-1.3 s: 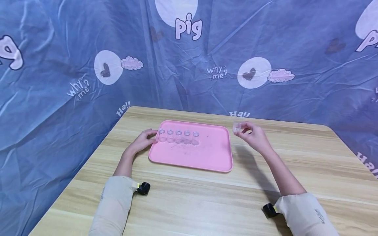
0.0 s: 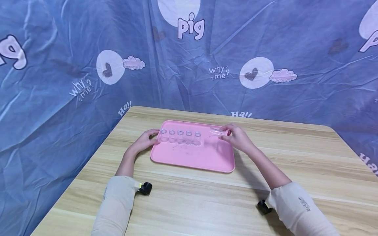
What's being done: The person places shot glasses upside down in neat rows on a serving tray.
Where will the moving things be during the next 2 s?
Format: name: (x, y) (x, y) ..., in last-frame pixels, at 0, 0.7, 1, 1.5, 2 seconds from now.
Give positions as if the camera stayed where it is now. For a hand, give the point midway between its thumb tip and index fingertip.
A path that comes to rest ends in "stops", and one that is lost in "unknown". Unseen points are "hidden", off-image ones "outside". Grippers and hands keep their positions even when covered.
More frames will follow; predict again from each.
clear shot glass: (217, 132) (214, 138) (214, 137) (209, 139) (206, 140)
right hand: (225, 135) (221, 132) (219, 132) (213, 135) (210, 136)

